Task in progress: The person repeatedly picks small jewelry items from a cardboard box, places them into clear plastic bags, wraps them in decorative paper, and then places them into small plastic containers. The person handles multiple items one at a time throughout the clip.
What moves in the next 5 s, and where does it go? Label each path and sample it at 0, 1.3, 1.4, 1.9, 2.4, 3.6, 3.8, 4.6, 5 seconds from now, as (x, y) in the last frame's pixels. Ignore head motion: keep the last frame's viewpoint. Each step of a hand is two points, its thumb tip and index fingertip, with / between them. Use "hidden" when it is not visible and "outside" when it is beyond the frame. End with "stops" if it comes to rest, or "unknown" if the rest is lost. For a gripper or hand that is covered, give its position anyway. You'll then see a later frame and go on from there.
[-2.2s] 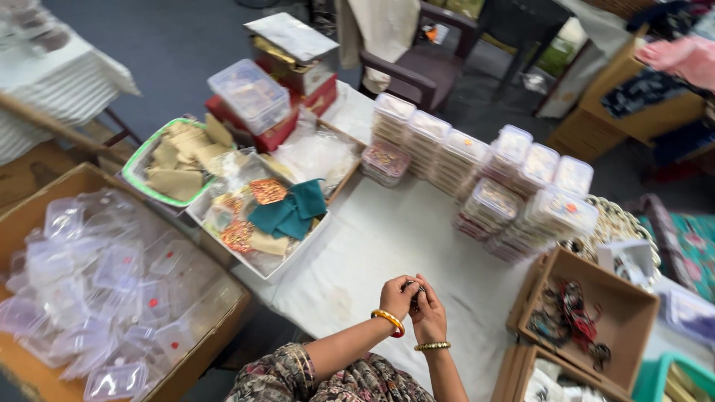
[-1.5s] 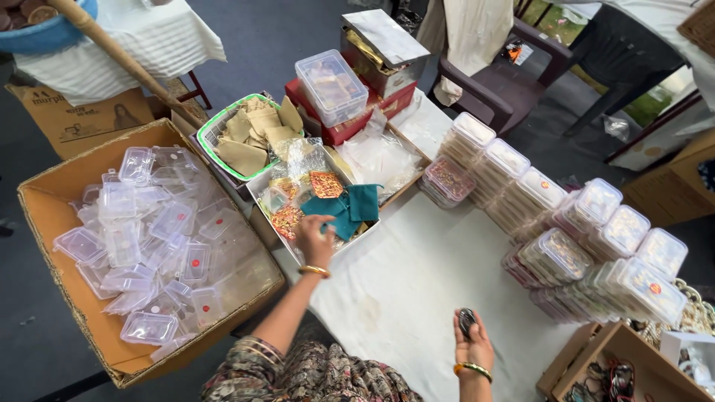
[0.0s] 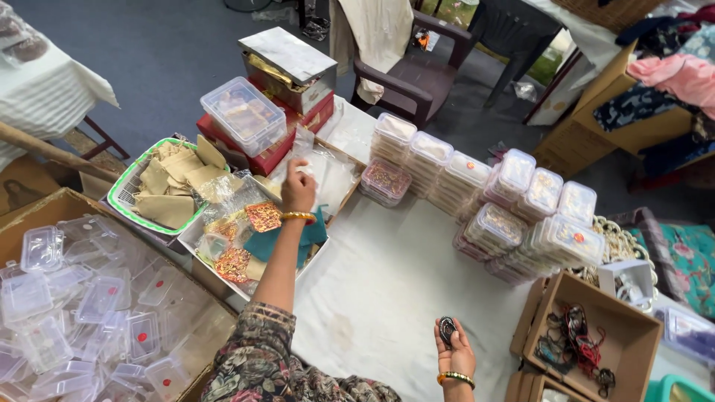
black cord necklace with pendant: (447, 329) (427, 347) (424, 348) (424, 350) (422, 351) (403, 338) (404, 335) (397, 321) (396, 319)
small clear plastic bag: (303, 146) (401, 289) (400, 289) (397, 286) (402, 295) (397, 291) (386, 294) stops
left hand: (312, 175)/(307, 167) (393, 321)/(391, 319) (394, 322)/(395, 318) (387, 327)/(397, 320) (398, 328)/(392, 321) (397, 321)/(404, 323) (402, 324)/(408, 326) (377, 321)/(388, 308) (371, 321)/(381, 304)
right hand: (458, 331)/(452, 318) (438, 348)/(434, 339) (435, 348)/(431, 340) (435, 352)/(431, 342) (432, 351)/(428, 341) (411, 338)/(409, 330) (411, 331)/(414, 326) (411, 326)/(419, 316) (413, 331)/(420, 318)

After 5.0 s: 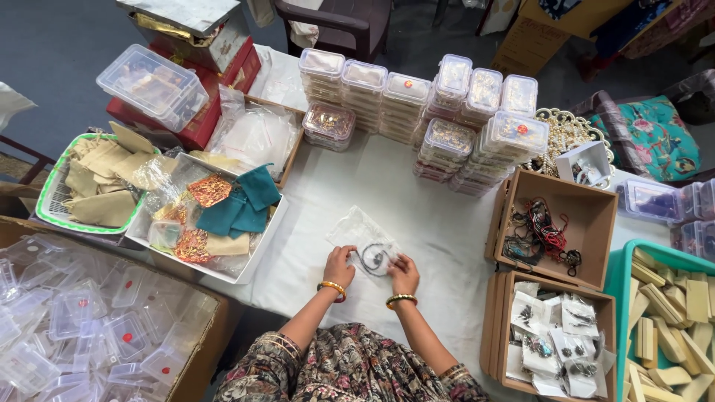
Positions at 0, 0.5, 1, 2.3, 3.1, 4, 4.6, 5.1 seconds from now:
small clear plastic bag: (362, 240) (358, 241) (391, 242) (411, 232) (385, 267) (385, 266) (402, 250) (400, 246)
left hand: (349, 266)/(355, 248) (372, 280)/(376, 271) (370, 239)/(370, 239) (389, 235)/(386, 226) (370, 264)/(369, 243) (380, 259)/(381, 252) (395, 250)/(391, 252) (398, 245)/(397, 245)
right hand: (393, 266)/(398, 253) (397, 251)/(399, 240) (414, 246)/(410, 231) (414, 238)/(415, 235) (404, 269)/(415, 259) (386, 278)/(389, 268) (410, 254)/(412, 243) (410, 250)/(412, 250)

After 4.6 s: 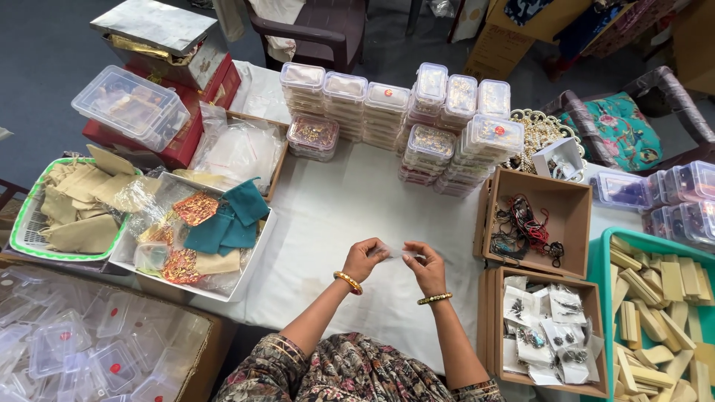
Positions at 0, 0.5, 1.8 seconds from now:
small clear plastic bag: (395, 252) (393, 249) (379, 267)
left hand: (388, 253)/(385, 255) (392, 247)/(390, 247) (371, 269)/(367, 268)
right hand: (404, 255)/(405, 245) (403, 251)/(405, 251) (389, 272)/(392, 271)

